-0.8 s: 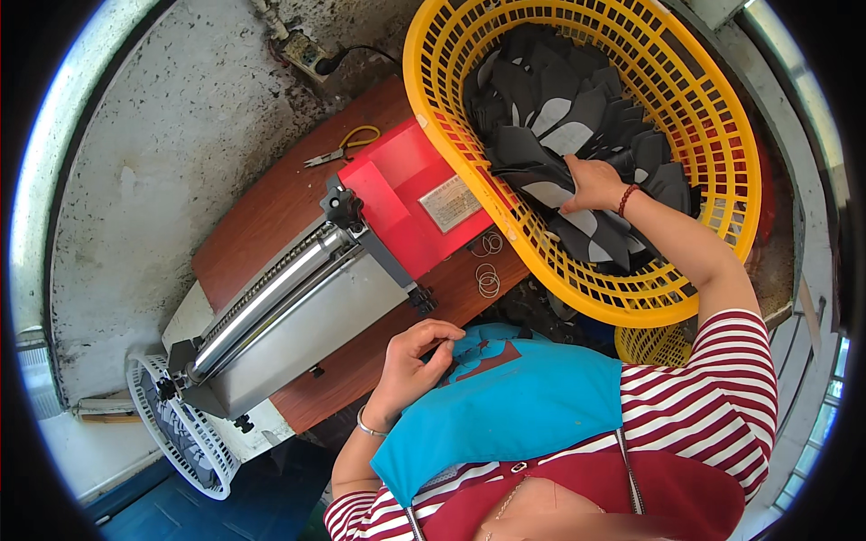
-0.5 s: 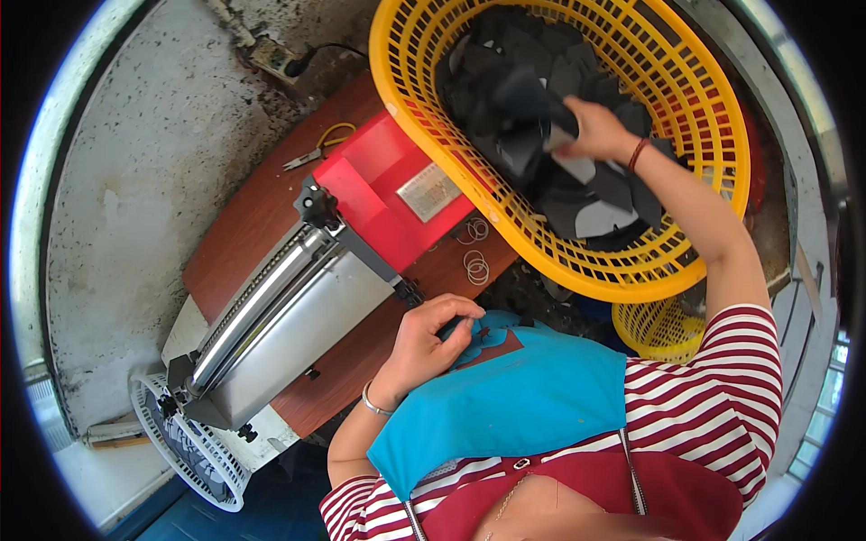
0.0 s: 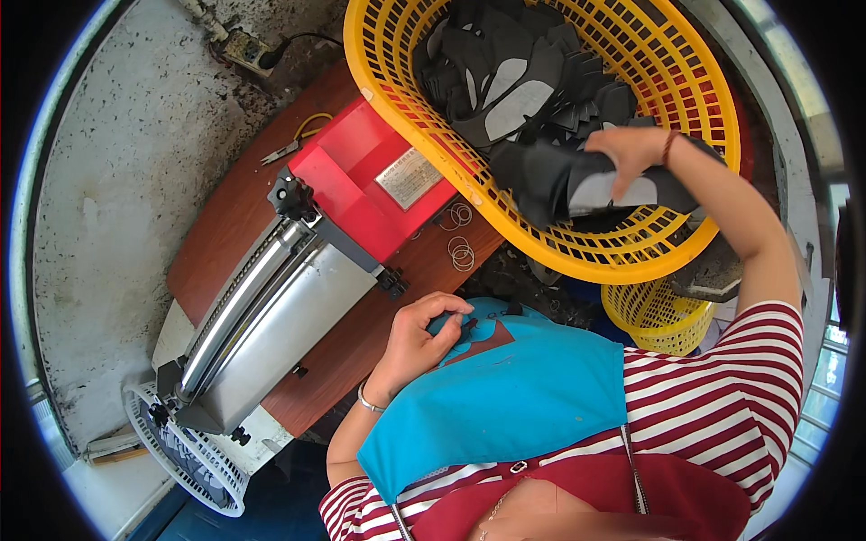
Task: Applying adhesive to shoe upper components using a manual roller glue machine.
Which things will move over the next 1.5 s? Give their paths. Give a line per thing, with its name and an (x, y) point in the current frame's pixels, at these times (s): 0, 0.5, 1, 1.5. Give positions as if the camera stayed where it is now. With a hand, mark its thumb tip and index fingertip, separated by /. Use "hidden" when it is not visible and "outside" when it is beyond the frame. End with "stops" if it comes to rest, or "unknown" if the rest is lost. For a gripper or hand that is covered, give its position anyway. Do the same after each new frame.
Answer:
stack of black shoe uppers with gray patches: (595, 187) (590, 190) (580, 200) (579, 207)
left hand: (458, 321)/(466, 311) (455, 323)/(464, 314) (454, 330)/(462, 322) (552, 272)/(552, 261)
right hand: (622, 197)/(586, 149) (600, 206)/(580, 151) (590, 212)/(584, 169) (586, 221)/(575, 171)

